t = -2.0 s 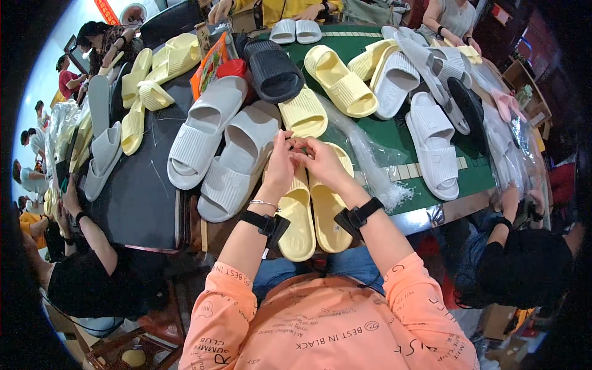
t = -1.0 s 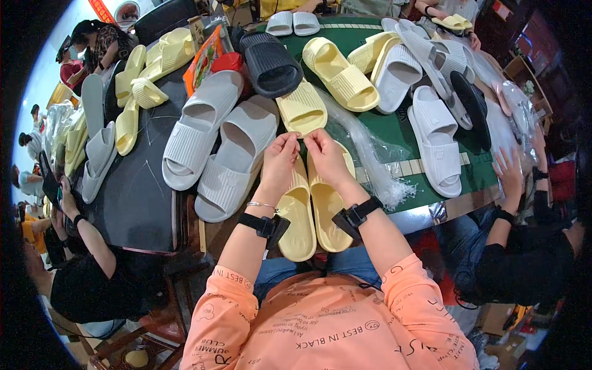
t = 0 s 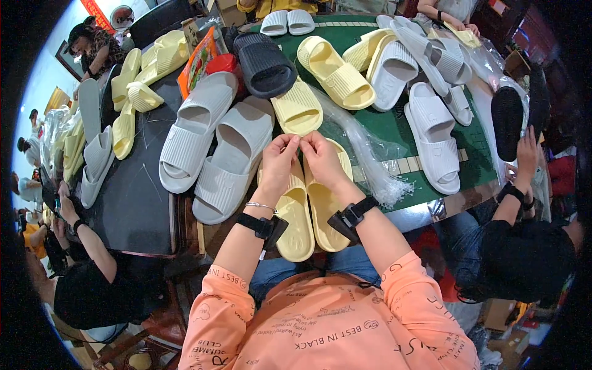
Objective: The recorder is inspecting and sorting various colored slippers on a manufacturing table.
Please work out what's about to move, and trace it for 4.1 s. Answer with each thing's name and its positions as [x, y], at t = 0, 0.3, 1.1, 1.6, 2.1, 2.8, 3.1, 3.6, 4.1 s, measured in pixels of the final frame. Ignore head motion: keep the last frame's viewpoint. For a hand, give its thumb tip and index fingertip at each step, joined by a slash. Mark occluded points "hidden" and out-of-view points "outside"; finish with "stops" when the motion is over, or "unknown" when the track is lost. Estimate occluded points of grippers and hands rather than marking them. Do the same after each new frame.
pair of yellow slippers: [311, 203] [311, 203] [313, 196] [469, 118] [464, 146] stops
black slipper: [268, 71] [268, 71] [268, 71] [266, 68] [311, 88] [340, 205] [263, 208] [271, 178] [272, 178]
black slipper with size sticker: [252, 45] [252, 45] [252, 45] [249, 42] [322, 5] [482, 129] [347, 162] [320, 173] [320, 173]
thin clear plastic tie: hidden hidden hidden hidden hidden hidden hidden [425, 173] [411, 189]
left hand: [296, 138]/[298, 139] [296, 138]/[298, 139] [291, 131]/[284, 124] [269, 86]/[264, 88] [287, 135]/[290, 122] [265, 219]/[271, 197] [262, 145]/[266, 141] [266, 119]/[260, 114] [298, 207]/[304, 202]
right hand: [301, 142]/[303, 146] [302, 141]/[303, 147] [302, 216]/[303, 200] [463, 118]/[471, 115] [411, 123]/[414, 94] [520, 149]/[469, 91] [380, 153]/[336, 162] [428, 178]/[427, 171] [416, 188]/[412, 191]

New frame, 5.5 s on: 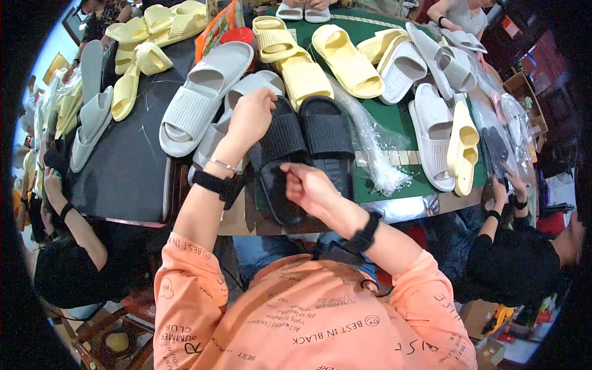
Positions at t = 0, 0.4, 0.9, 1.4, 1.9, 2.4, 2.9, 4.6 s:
black slipper: [279, 159] [282, 156] [283, 149] [302, 195] stops
black slipper with size sticker: [327, 146] [327, 146] [327, 146] [333, 146] [340, 150] [355, 191] stops
thin clear plastic tie: [280, 166] [279, 161] [282, 98] [296, 100] [309, 102] [321, 104] [329, 169] [298, 113]
left hand: [268, 98]/[271, 98] [284, 113]/[285, 113] [285, 105]/[281, 91] [291, 103]/[287, 90] [334, 116]/[330, 113] [315, 105]/[314, 104] [319, 109]/[315, 111] [285, 94]/[298, 94]
right hand: [289, 166]/[285, 170] [282, 160]/[280, 158] [367, 213]/[365, 206] [327, 186]/[327, 169] [320, 171]/[326, 173] [323, 206]/[316, 197] [323, 185]/[325, 187] [299, 126]/[299, 123]

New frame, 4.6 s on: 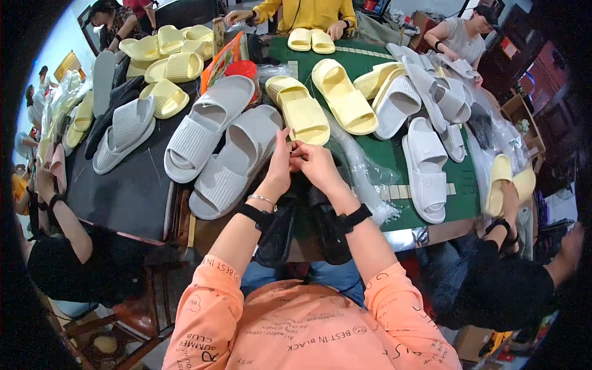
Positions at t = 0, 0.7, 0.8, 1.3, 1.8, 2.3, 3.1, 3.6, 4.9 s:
thin clear plastic tie: [292, 148] [300, 149] [301, 150] [307, 151] [306, 149] [306, 149] [306, 150] [307, 152] hidden
left hand: [280, 130]/[294, 129] [300, 145]/[290, 131] [299, 144]/[288, 130] [298, 146]/[302, 143] [298, 150]/[302, 149] [297, 149]/[301, 146] [296, 149]/[299, 147] [299, 150]/[298, 148] [286, 140]/[288, 140]
right hand: [293, 160]/[293, 158] [298, 169]/[299, 160] [299, 169]/[300, 159] [311, 151]/[313, 152] [315, 149]/[313, 152] [315, 150]/[316, 155] [314, 150]/[315, 154] [313, 151]/[315, 154] [300, 147]/[301, 150]

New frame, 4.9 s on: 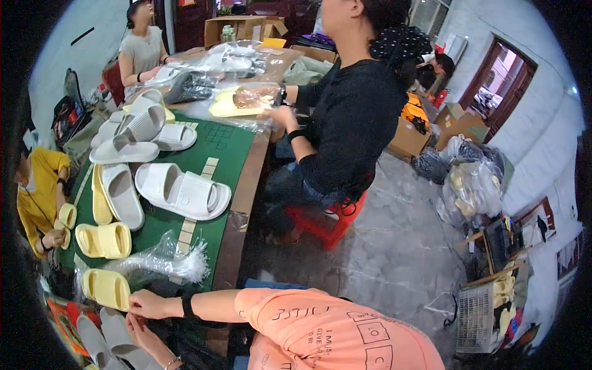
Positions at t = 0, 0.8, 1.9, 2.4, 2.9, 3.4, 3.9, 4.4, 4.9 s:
black slipper: [190, 353] [190, 353] [190, 353] [165, 336] [111, 267] [140, 259] [202, 258] [206, 192] [218, 135]
black slipper with size sticker: [199, 331] [199, 331] [199, 331] [170, 308] [135, 215] [152, 228] [211, 222] [222, 161] [237, 107]
light grey slipper: [194, 195] [194, 195] [194, 195] [194, 195] [194, 195] [194, 195] [194, 195] [194, 195] [148, 251]
light grey slipper: [159, 183] [159, 183] [159, 183] [159, 183] [159, 183] [159, 183] [159, 183] [159, 183] [106, 244]
left hand: [128, 316]/[129, 312] [128, 322]/[134, 317] [134, 316]/[133, 313] [119, 321]/[122, 313] [126, 337]/[123, 330] [149, 332]/[145, 324] [127, 301]/[130, 297] [131, 304]/[131, 300] [132, 253]/[137, 266]
right hand: [132, 310]/[136, 309] [129, 310]/[136, 309] [189, 333]/[184, 325] [189, 349]/[171, 335] [152, 262]/[151, 248] [159, 230]/[153, 218] [224, 236]/[218, 226] [221, 177]/[218, 164] [194, 267]/[181, 249]

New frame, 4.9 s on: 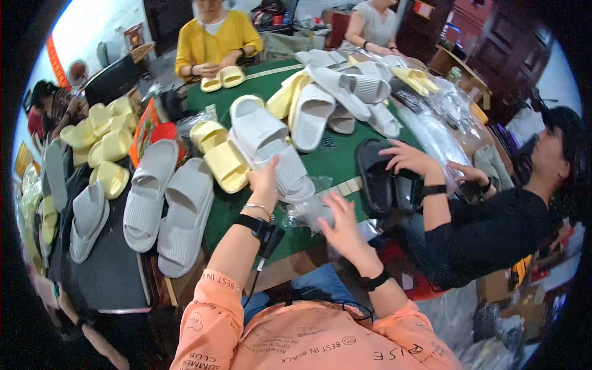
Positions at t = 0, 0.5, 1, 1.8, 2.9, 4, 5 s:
light grey slipper: [285, 169] [320, 168] [304, 195] [258, 207] [268, 205] [276, 223] [282, 224]
light grey slipper: [257, 129] [256, 138] [227, 147] [210, 220] [216, 208] [237, 227] [239, 239]
thin clear plastic tie: hidden hidden hidden hidden [353, 195] [334, 230] [253, 249]
left hand: [274, 158]/[262, 167] [279, 174]/[296, 168] [250, 167]/[258, 158] [205, 228]/[178, 212] [252, 205]/[230, 199] [250, 221]/[241, 226] [214, 205]/[217, 198]
right hand: [321, 221]/[328, 200] [333, 192]/[317, 180] [304, 224]/[311, 197] [256, 151]/[259, 150] [356, 195]/[355, 196] [285, 213]/[290, 199] [260, 250]/[254, 255]

